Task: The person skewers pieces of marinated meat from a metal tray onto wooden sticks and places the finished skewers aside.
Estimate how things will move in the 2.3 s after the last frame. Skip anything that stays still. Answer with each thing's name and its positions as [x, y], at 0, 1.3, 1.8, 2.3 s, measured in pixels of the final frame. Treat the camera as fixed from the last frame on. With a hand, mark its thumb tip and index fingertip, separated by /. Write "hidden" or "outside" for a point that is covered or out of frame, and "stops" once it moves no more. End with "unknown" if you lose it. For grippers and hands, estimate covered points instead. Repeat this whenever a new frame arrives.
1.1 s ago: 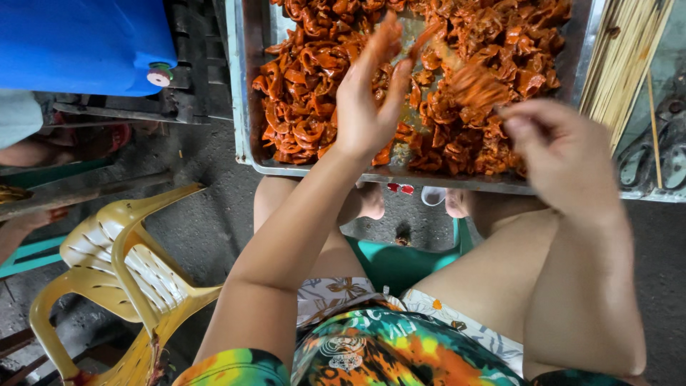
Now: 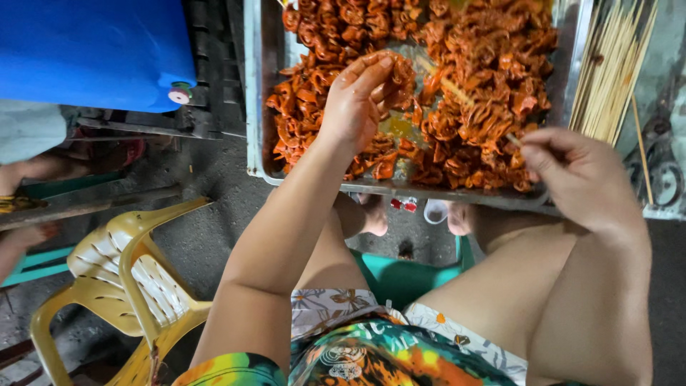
wooden skewer with marinated meat: [479, 112] [474, 110] [467, 103] [457, 100]
piece of orange marinated meat: [399, 80] [405, 70] [411, 55] [421, 77]
left hand: [382, 63]/[389, 56] [400, 70]/[408, 51] [423, 82]/[411, 36] [436, 89]/[418, 34]
right hand: [527, 152]/[521, 143] [509, 139]/[505, 130] [506, 141]/[502, 130] [503, 146]/[500, 136]

